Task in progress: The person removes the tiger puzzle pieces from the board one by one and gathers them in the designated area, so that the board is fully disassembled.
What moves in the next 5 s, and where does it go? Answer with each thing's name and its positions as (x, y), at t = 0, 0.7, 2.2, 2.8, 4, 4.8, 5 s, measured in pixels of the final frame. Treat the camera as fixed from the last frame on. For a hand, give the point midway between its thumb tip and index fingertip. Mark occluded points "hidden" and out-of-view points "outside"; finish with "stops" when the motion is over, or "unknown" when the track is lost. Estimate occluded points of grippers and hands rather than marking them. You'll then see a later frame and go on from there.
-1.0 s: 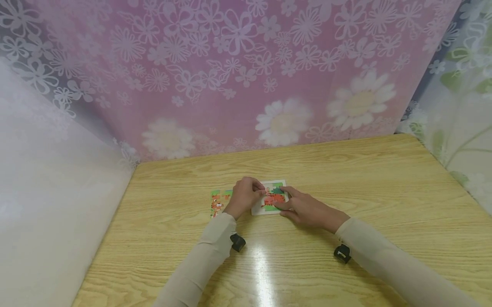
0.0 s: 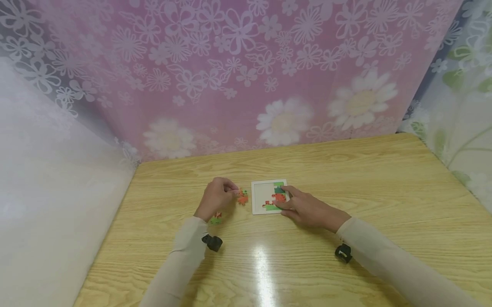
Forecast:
orange tiger-face center puzzle piece: (243, 198) (231, 204) hidden hidden (229, 203) stops
left hand: (244, 192) (233, 198) (246, 200) (271, 205) stops

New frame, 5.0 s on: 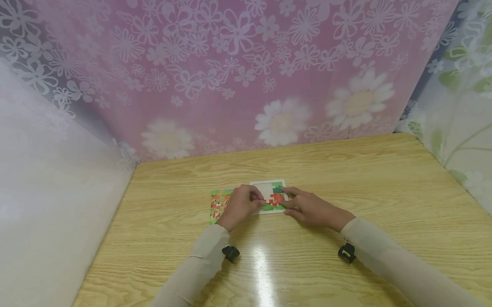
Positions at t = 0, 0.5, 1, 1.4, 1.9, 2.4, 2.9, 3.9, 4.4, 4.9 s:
orange and green edge puzzle piece: (267, 206) (254, 205) (238, 208) (230, 213) (229, 216) stops
left hand: (270, 203) (254, 202) (238, 206) (231, 211) (230, 213) (230, 215) (241, 205) (279, 190) stops

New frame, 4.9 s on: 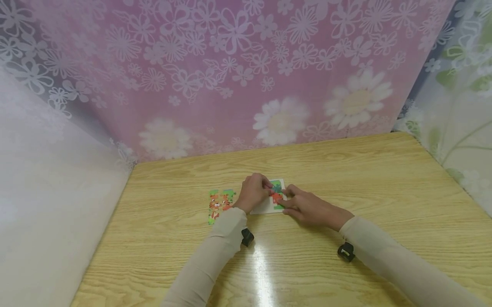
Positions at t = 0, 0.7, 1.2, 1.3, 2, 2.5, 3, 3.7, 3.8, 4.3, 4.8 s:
green and teal corner puzzle piece: (276, 186) (273, 184) (258, 185) (254, 185) (243, 191) stops
left hand: (278, 189) (274, 187) (260, 189) (257, 189) (244, 196) (244, 197) (247, 196) (272, 194) (274, 195) stops

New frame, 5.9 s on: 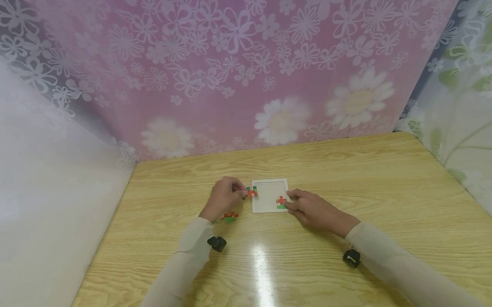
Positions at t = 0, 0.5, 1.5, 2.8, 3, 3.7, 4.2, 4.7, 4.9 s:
orange and dark green puzzle piece: (251, 193) (245, 201) (242, 205) (239, 204) (239, 204) (239, 204) hidden hidden hidden
orange and green corner puzzle piece: (281, 203) (281, 203) (281, 203) (281, 203) (282, 203) (282, 202) (280, 201) (259, 203) (250, 205)
left hand: (252, 193) (245, 200) (244, 204) (283, 203) (284, 203) (285, 201) (282, 198) (261, 198) (253, 201)

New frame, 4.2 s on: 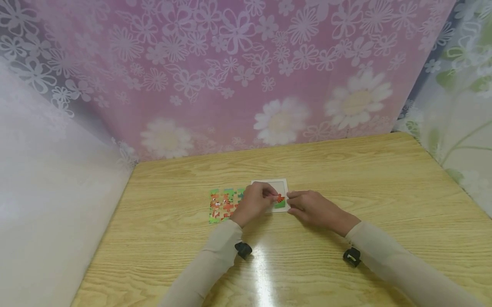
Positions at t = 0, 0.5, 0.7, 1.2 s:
orange and green corner puzzle piece: (279, 201) (258, 203) (250, 205) hidden
left hand: (282, 198) (260, 198) (252, 201) unknown

